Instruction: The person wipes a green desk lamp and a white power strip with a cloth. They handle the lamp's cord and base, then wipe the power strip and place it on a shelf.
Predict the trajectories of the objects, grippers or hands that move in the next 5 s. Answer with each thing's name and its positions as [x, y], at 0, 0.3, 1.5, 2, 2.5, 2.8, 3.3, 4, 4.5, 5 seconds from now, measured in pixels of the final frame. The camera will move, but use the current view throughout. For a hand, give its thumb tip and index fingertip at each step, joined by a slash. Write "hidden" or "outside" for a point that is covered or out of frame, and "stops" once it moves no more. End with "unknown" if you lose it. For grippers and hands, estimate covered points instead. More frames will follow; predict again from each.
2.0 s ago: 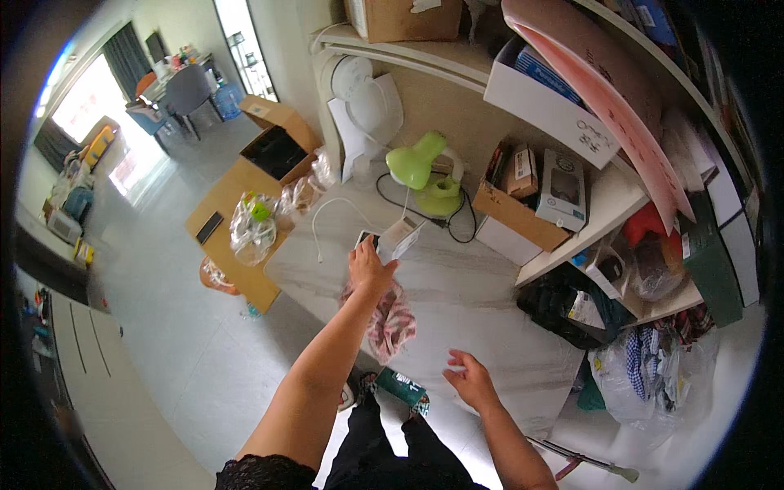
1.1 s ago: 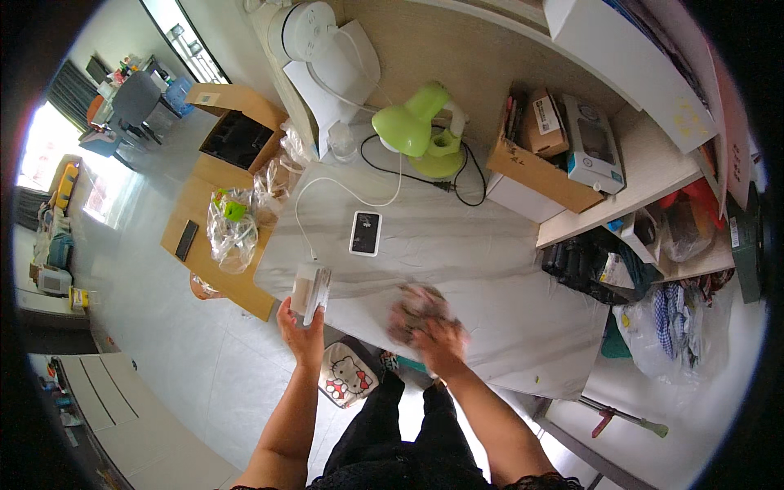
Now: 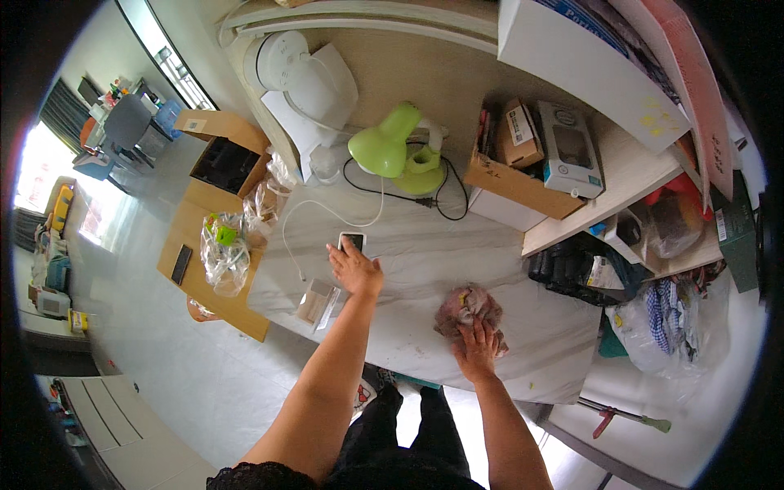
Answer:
pink patterned cloth: [468, 315] [466, 315] [467, 326] [467, 255] [546, 331] [510, 317] [546, 359] [530, 365] [559, 366] [395, 338]
small flat black-and-white box: [352, 245] [396, 270] [497, 134] stops
left hand: [373, 261]/[342, 238] [405, 289]/[381, 266] [436, 315]/[436, 300] [359, 363]/[357, 352] [400, 366]/[395, 339] [398, 365]/[394, 338] [390, 362]/[385, 337] [483, 393]/[493, 398] [458, 391]/[462, 399] [309, 355]/[314, 356]
right hand: [454, 348]/[462, 326] [450, 351]/[458, 328] [473, 347]/[468, 334] [461, 284]/[461, 268] [561, 344]/[566, 324] [506, 341]/[514, 332] [561, 379]/[564, 370] [520, 388]/[524, 383] [575, 369]/[574, 364] [398, 351]/[398, 345]

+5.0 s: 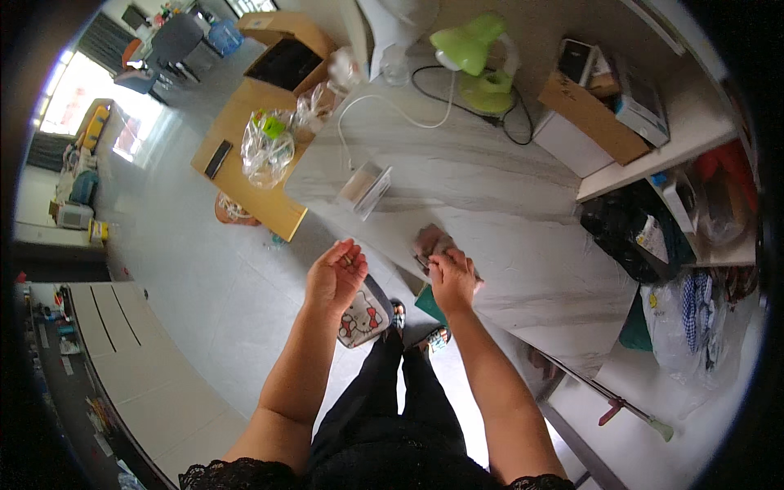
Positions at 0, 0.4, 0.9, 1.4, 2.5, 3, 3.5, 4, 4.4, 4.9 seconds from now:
pink patterned cloth: [435, 250] [464, 238] [460, 237] [463, 240] [453, 221] [452, 209] [440, 200] [449, 187] stops
small clear plastic box: [365, 189] [365, 189] [365, 189] [365, 189] [384, 201] [376, 185] stops
thin white cable: [386, 100] [386, 100] [386, 100] [386, 100] [386, 100] [386, 100] [404, 120] outside [380, 3] [416, 19]
left hand: [342, 242]/[348, 243] [336, 264]/[342, 266] [391, 258]/[399, 262] [334, 168]/[352, 170] [373, 233]/[364, 184] [379, 143]/[386, 134] [372, 128]/[380, 123] outside outside outside
right hand: [436, 265]/[437, 258] [479, 243]/[479, 232] [473, 239]/[476, 229] [477, 242]/[479, 234] [459, 218]/[466, 209] [466, 211]/[480, 194] [439, 185]/[447, 173] [381, 24]/[387, 3] outside outside

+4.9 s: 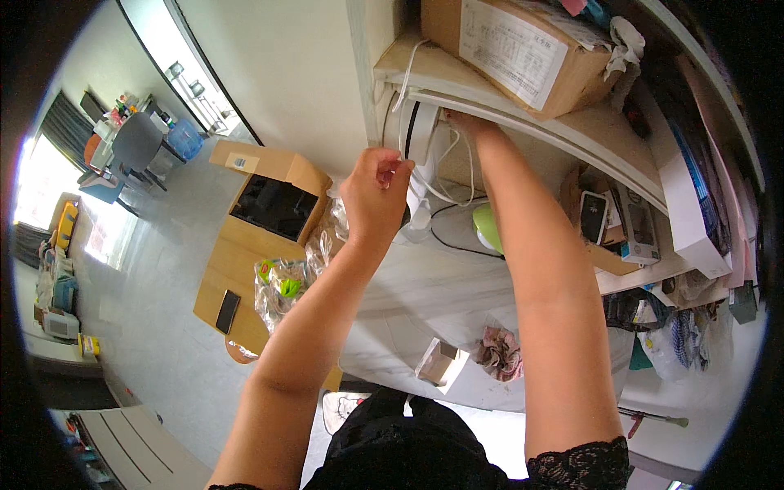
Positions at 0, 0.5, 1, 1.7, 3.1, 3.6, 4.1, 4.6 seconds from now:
green desk lamp: [488, 227] [488, 227] [488, 227] [488, 227] [488, 227] [488, 227] [488, 227] [512, 218]
thin white cable: [453, 200] [465, 208] [501, 223] [540, 231] [489, 252] [570, 323] stops
left hand: [407, 162]/[395, 158] [413, 172]/[395, 164] [417, 173]/[414, 166] [495, 263]/[496, 253] [420, 195]/[397, 175] [437, 266]/[424, 249] [439, 178]/[403, 151] [524, 219]/[502, 178]
right hand: [443, 83]/[445, 73] [465, 122]/[470, 107] [497, 153]/[497, 134] [540, 180]/[537, 182] [524, 242]/[532, 256] [484, 335]/[487, 335] [474, 314]/[475, 311] [478, 360]/[496, 330]

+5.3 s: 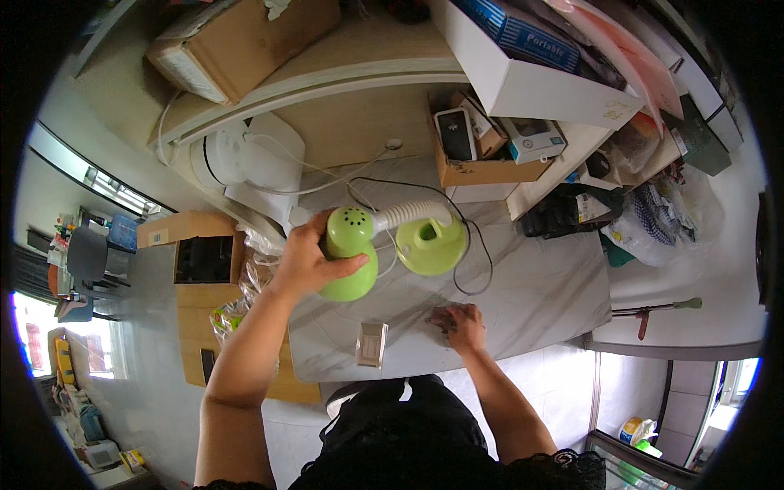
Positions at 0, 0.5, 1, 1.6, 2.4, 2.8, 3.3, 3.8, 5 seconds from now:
green desk lamp: [382, 243] [419, 290] [416, 321] [445, 326] [453, 341] [468, 346] [478, 327] [493, 337] [474, 352]
pink patterned cloth: [446, 321] [501, 321] [500, 287] [502, 317] [472, 415] [507, 452] [599, 454] [614, 440] [657, 485]
left hand: [364, 259]/[350, 218] [424, 306]/[413, 269] [414, 328]/[389, 302] [460, 330]/[425, 301] [475, 337]/[457, 285] [488, 342]/[475, 303] [481, 341]/[461, 304] [482, 352]/[481, 313] [472, 372]/[480, 345]
right hand: [450, 331]/[450, 309] [456, 276]/[460, 253] [453, 277]/[452, 257] [481, 279]/[486, 258] [479, 346]/[482, 328] [485, 375]/[492, 358] [544, 347]/[567, 323] [495, 365]/[520, 323] [539, 362]/[528, 347]

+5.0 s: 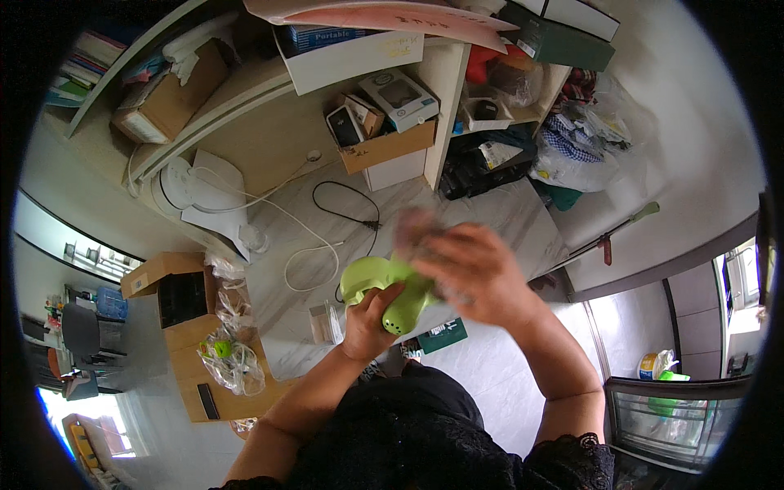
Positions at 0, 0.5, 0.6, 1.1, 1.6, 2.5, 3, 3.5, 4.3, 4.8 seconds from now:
green desk lamp: [392, 292] [401, 301] [390, 305] [383, 295] [374, 251] [375, 309] [388, 255] [361, 250] [361, 254] [418, 331]
pink patterned cloth: [423, 243] [421, 262] [405, 294] [397, 238] [404, 298] [384, 271] [376, 268] [388, 294] [409, 300] [425, 263]
left hand: [408, 319]/[398, 285] [412, 340]/[418, 313] [416, 340]/[422, 313] [403, 301]/[368, 269] [388, 283]/[345, 253] [396, 314]/[362, 281] [390, 292]/[355, 263] [369, 278]/[338, 254] [365, 297]/[327, 258] [390, 370]/[387, 308]
right hand: [449, 281]/[420, 262] [440, 275]/[408, 269] [427, 295]/[399, 297] [428, 285]/[401, 263] [409, 310]/[396, 289] [399, 285]/[369, 272] [394, 319]/[366, 294] [403, 319]/[387, 291] [419, 272]/[382, 260] [435, 264]/[411, 247]

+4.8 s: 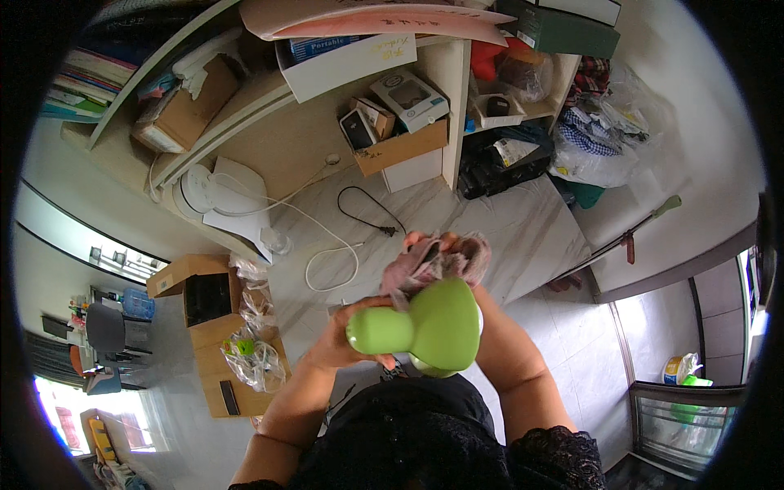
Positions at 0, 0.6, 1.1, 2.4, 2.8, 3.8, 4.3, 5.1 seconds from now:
green desk lamp: [424, 328] [392, 246] [385, 248] [381, 250] [390, 252] [390, 248] [399, 249] [410, 258]
pink patterned cloth: [434, 261] [413, 311] [417, 293] [401, 292] [424, 301] [440, 278] [458, 281] [452, 302]
left hand: [395, 367]/[395, 306] [399, 284]/[364, 247] [398, 282]/[362, 243] [384, 264]/[386, 260] [390, 269]/[388, 279] [380, 272]/[372, 280] [418, 272]/[407, 272] [426, 317]/[418, 299]
right hand: [443, 262]/[419, 246] [433, 320]/[417, 304] [434, 287]/[421, 261] [405, 327]/[392, 306] [432, 318]/[421, 297] [445, 279]/[431, 265] [464, 282]/[462, 263] [440, 333]/[438, 312]

